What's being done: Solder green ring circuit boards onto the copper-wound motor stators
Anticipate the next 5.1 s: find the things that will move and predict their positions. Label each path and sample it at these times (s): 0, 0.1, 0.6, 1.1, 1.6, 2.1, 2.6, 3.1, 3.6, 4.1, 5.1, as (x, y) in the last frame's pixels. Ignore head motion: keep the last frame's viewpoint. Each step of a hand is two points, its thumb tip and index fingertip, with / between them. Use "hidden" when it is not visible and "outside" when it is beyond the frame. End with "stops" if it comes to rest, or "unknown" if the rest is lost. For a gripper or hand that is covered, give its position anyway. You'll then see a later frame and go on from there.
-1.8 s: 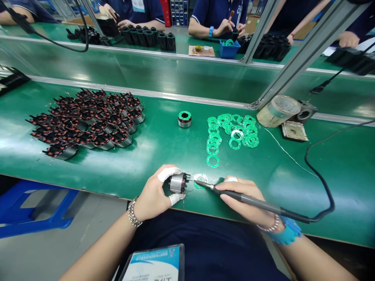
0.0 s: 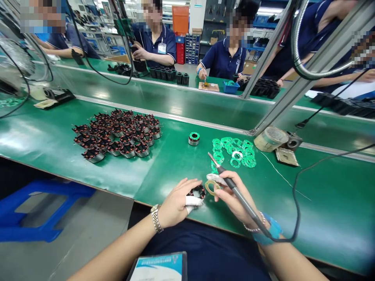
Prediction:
soldering iron: (239, 196) (239, 196) (221, 199) (215, 197) (213, 200) (213, 200) (231, 214) (230, 213) (222, 202) (223, 200) (229, 221)
green ring circuit board: (212, 187) (212, 188) (203, 188) (198, 193) stops
left hand: (194, 202)/(203, 204) (193, 202)/(201, 208) (199, 204)/(198, 184) (198, 203)/(199, 185) (197, 201)/(199, 185) (197, 202)/(199, 182) (198, 199)/(197, 181) (199, 199)/(197, 182) (201, 198)/(199, 181) (200, 201)/(199, 181) (202, 203)/(201, 183)
right hand: (217, 191)/(222, 178) (217, 192)/(221, 177) (201, 197)/(207, 178) (195, 204)/(198, 184) (194, 199)/(196, 184) (195, 200)/(195, 184) (216, 204)/(216, 196) (211, 205)/(213, 192) (203, 201)/(207, 183) (204, 199)/(208, 183) (214, 208)/(215, 197)

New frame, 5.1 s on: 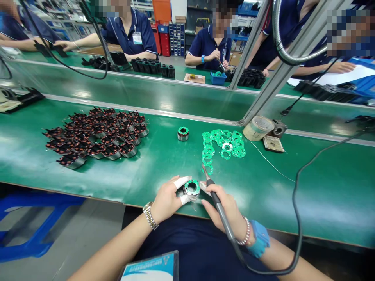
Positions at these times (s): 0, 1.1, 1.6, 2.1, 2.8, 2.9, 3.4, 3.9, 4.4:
soldering iron: (221, 213) (216, 191) (203, 198) (243, 208) (242, 204) (238, 200) (216, 199) (209, 202) (235, 202)
left hand: (195, 198)/(193, 179) (187, 187)/(184, 186) (191, 184)/(188, 189) (191, 186)/(187, 187) (191, 186)/(188, 187) (191, 186)/(188, 187) (186, 206)/(193, 206) (193, 197)/(188, 198) (190, 191)/(189, 195)
right hand: (207, 202)/(207, 191) (197, 189)/(196, 177) (195, 187)/(191, 183) (222, 201)/(213, 195) (220, 199)/(211, 193) (217, 196)/(209, 187) (199, 200)/(195, 186) (195, 194)/(190, 188) (214, 197)/(207, 189)

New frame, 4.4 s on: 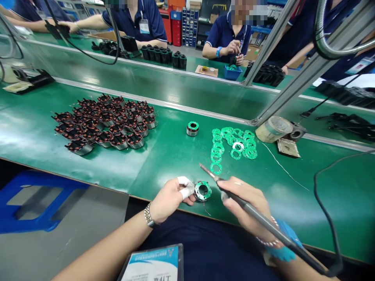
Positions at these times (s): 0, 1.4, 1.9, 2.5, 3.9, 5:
soldering iron: (249, 208) (225, 198) (221, 203) (250, 208) (299, 150) (224, 205)
green ring circuit board: (203, 190) (204, 189) (204, 197) (207, 195) stops
left hand: (197, 189)/(195, 193) (192, 204)/(200, 202) (203, 196)/(198, 195) (202, 193)/(199, 194) (200, 190)/(197, 195) (190, 195)/(198, 193)
right hand: (225, 199)/(218, 189) (208, 198)/(204, 188) (207, 192)/(203, 189) (226, 195)/(224, 192) (284, 138)/(285, 132) (207, 207)/(209, 189)

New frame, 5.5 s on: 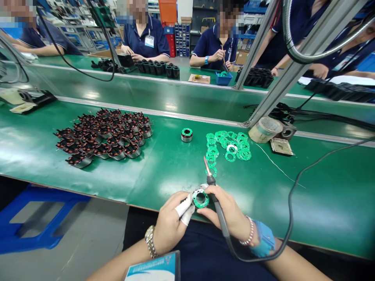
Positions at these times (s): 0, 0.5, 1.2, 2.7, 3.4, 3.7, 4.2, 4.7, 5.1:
soldering iron: (219, 210) (220, 205) (219, 203) (222, 204) (215, 205) (247, 186) (254, 166) (229, 182) (220, 183)
copper-wound motor stator: (200, 200) (200, 200) (200, 199) (200, 198) (195, 195) (197, 142) (200, 90) (164, 104) (164, 104)
green ring circuit board: (201, 198) (201, 198) (201, 198) (201, 196) (197, 192) (198, 139) (201, 87) (164, 101) (164, 101)
stator topped with green ring board: (186, 135) (186, 135) (186, 135) (186, 135) (186, 135) (190, 135) (189, 92) (161, 99) (161, 99)
left hand: (190, 208)/(197, 197) (187, 201)/(193, 190) (190, 198)/(192, 200) (187, 195)/(194, 193) (194, 204)/(193, 182) (189, 155)/(191, 131) (186, 112)/(186, 96) (180, 112)/(180, 101) (132, 156)/(127, 144)
right hand: (202, 210)/(204, 194) (204, 209)/(204, 190) (204, 209)/(204, 191) (206, 208)/(205, 188) (199, 205)/(202, 186) (226, 181)/(233, 166) (240, 163)/(246, 154) (221, 180)/(219, 172) (213, 181)/(210, 173)

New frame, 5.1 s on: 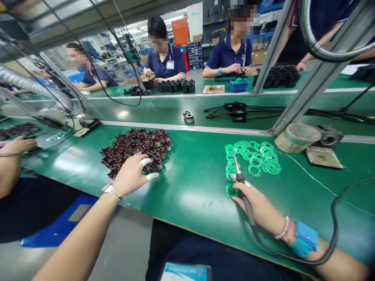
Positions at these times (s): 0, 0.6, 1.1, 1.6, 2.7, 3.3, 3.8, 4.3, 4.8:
soldering iron: (246, 201) (252, 222) (246, 231) (287, 236) (292, 229) (295, 228) (275, 235) (274, 223) (269, 221)
copper-wound motor stator: (151, 165) (202, 210) (206, 214) (211, 212) (215, 208) (215, 208) (217, 211) stops
green ring circuit board: (232, 190) (233, 204) (229, 210) (234, 206) (234, 206) (234, 206) (245, 212) (238, 202) (237, 202)
left hand: (157, 171)/(152, 160) (195, 222)/(201, 196) (211, 231)/(208, 202) (216, 223)/(217, 203) (218, 219)/(220, 199) (217, 219)/(220, 199) (224, 226)/(220, 200) stops
right hand: (237, 198)/(233, 189) (241, 214)/(235, 204) (229, 215)/(226, 211) (255, 217)/(248, 212) (261, 221)/(252, 216) (265, 215)/(260, 206) (252, 218)/(248, 212) (242, 214)/(248, 195) (237, 213)/(242, 195)

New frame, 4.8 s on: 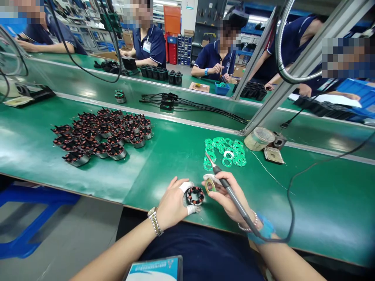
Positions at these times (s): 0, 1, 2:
soldering iron: (234, 198) (214, 197) (211, 199)
green ring circuit board: (210, 186) (198, 195) (195, 193)
right hand: (210, 195)/(215, 179) (195, 207)/(200, 183) (191, 205)/(198, 184)

